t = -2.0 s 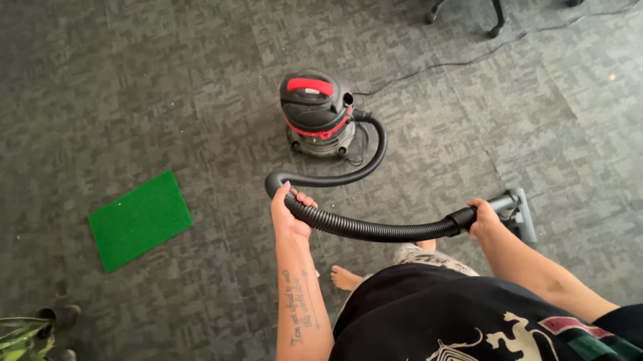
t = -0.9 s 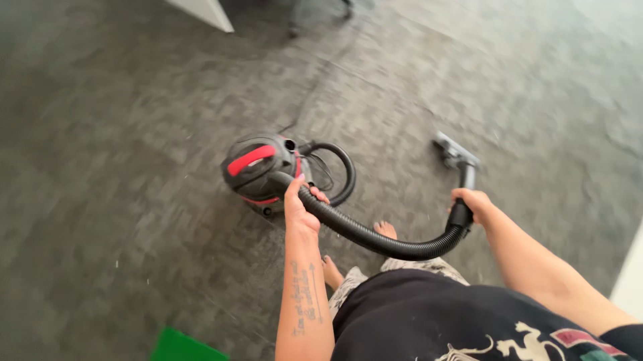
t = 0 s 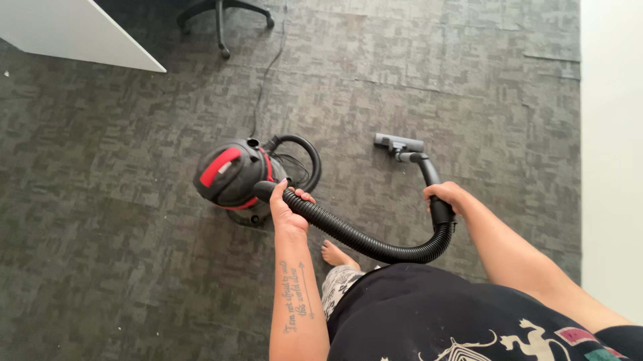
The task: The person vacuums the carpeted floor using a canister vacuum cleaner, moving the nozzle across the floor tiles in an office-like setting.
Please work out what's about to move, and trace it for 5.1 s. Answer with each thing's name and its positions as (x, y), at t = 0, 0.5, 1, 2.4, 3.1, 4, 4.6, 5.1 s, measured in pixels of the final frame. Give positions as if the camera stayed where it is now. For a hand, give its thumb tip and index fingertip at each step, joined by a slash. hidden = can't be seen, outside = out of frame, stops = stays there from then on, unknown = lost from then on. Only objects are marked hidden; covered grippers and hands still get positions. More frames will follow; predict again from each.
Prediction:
vacuum hose with wand and floor nozzle: (441, 211) (471, 255) (437, 291) outside outside outside outside outside
left hand: (284, 179)/(289, 190) (308, 230)/(314, 239) (273, 248)/(277, 258) (334, 327)/(336, 337) outside outside outside outside
right hand: (423, 197)/(427, 199) (450, 238)/(453, 237) (421, 267)/(425, 268) outside/(474, 359) outside outside outside outside

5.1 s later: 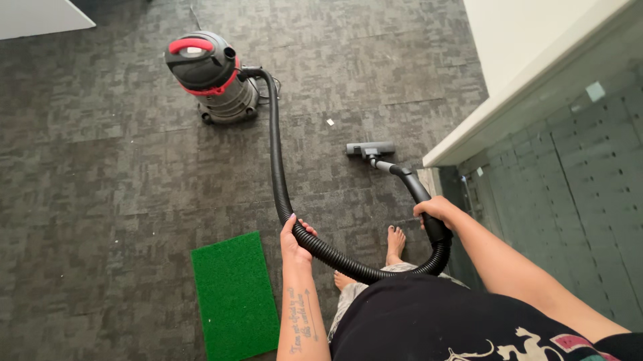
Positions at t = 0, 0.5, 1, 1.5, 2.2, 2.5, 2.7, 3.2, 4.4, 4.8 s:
vacuum hose with wand and floor nozzle: (435, 227) (443, 223) (469, 187) (479, 150) (467, 66) (470, 26) outside outside outside outside
left hand: (292, 213)/(298, 220) (301, 196)/(305, 204) (324, 154)/(328, 162) (336, 118)/(339, 125) (329, 30)/(331, 39) (332, 13)/(335, 21) outside/(354, 5) outside outside outside
right hand: (413, 214)/(418, 216) (416, 205)/(419, 207) (445, 172)/(446, 170) (458, 129)/(460, 127) (456, 52)/(459, 54) (461, 14)/(463, 17) outside outside outside outside

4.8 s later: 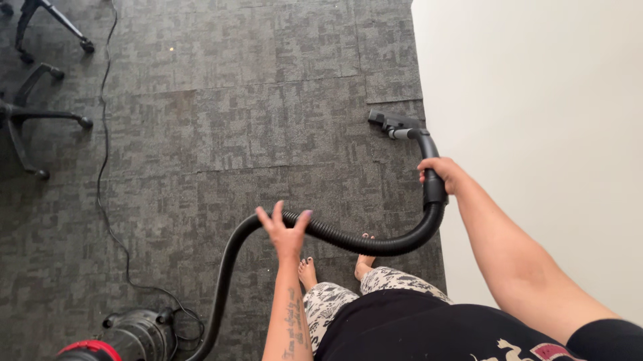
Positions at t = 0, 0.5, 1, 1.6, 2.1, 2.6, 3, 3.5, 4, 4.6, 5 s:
vacuum hose with wand and floor nozzle: (434, 189) (416, 231) (411, 298) outside outside outside outside outside outside outside outside
left hand: (310, 213)/(280, 199) (295, 265)/(281, 218) (282, 265)/(278, 253) (295, 356)/(285, 331) outside outside outside outside outside outside outside
right hand: (417, 167)/(420, 168) (402, 211)/(405, 213) (395, 265)/(399, 266) (405, 341)/(410, 343) outside outside outside outside outside outside outside

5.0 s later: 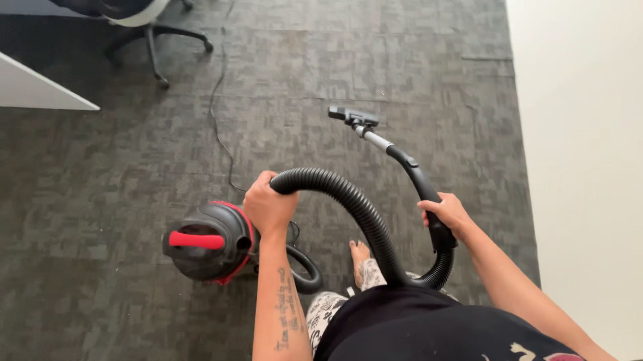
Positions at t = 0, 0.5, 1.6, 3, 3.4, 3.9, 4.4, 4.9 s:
vacuum hose with wand and floor nozzle: (441, 231) (383, 156) (357, 71) outside outside outside outside outside
red and black vacuum canister: (211, 243) (211, 243) (211, 243) (151, 3) (184, 153) (200, 227) stops
left hand: (290, 179)/(280, 180) (223, 129)/(210, 133) (214, 48)/(204, 49) outside outside outside outside outside
right hand: (419, 205)/(424, 207) (366, 142)/(372, 146) (351, 74)/(357, 79) outside outside outside outside outside

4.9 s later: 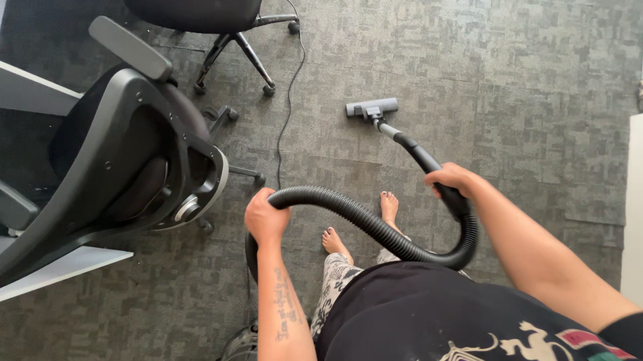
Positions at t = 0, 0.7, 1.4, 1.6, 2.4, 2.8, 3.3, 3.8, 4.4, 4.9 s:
vacuum hose with wand and floor nozzle: (453, 201) (473, 178) (449, 182) (448, 200) (461, 252) (464, 258) (443, 265) (435, 338) (478, 357) outside
left hand: (284, 199)/(277, 196) (290, 186)/(284, 185) (287, 202)/(279, 203) (283, 208)/(276, 208) (304, 263)/(294, 262) (307, 314)/(294, 317) outside outside outside outside
right hand: (427, 185)/(431, 186) (445, 158)/(450, 160) (422, 167)/(427, 166) (420, 181)/(425, 181) (442, 235)/(442, 229) (445, 242)/(445, 231) (422, 234)/(424, 234) (416, 301)/(419, 296) (450, 310)/(454, 307) (466, 332)/(468, 326)

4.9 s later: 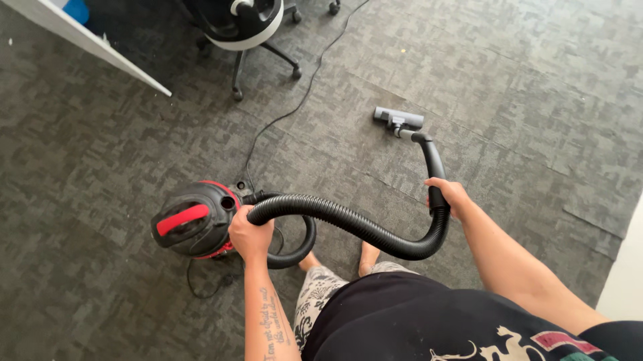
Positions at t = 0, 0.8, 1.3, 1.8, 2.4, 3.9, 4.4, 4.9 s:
vacuum hose with wand and floor nozzle: (438, 199) (387, 276) (396, 347) outside outside (395, 340) (405, 338) (410, 352)
left hand: (267, 211)/(257, 210) (243, 208)/(232, 205) (262, 240)/(254, 236) (255, 298)/(250, 294) (232, 324)/(244, 282) outside/(343, 342) outside/(294, 350) (273, 297)/(300, 305)
right hand: (425, 181)/(429, 189) (385, 248)/(387, 258) (392, 310)/(394, 314) outside (377, 356)/(383, 356) (386, 311)/(388, 319) (405, 310)/(400, 317) (408, 326)/(405, 329)

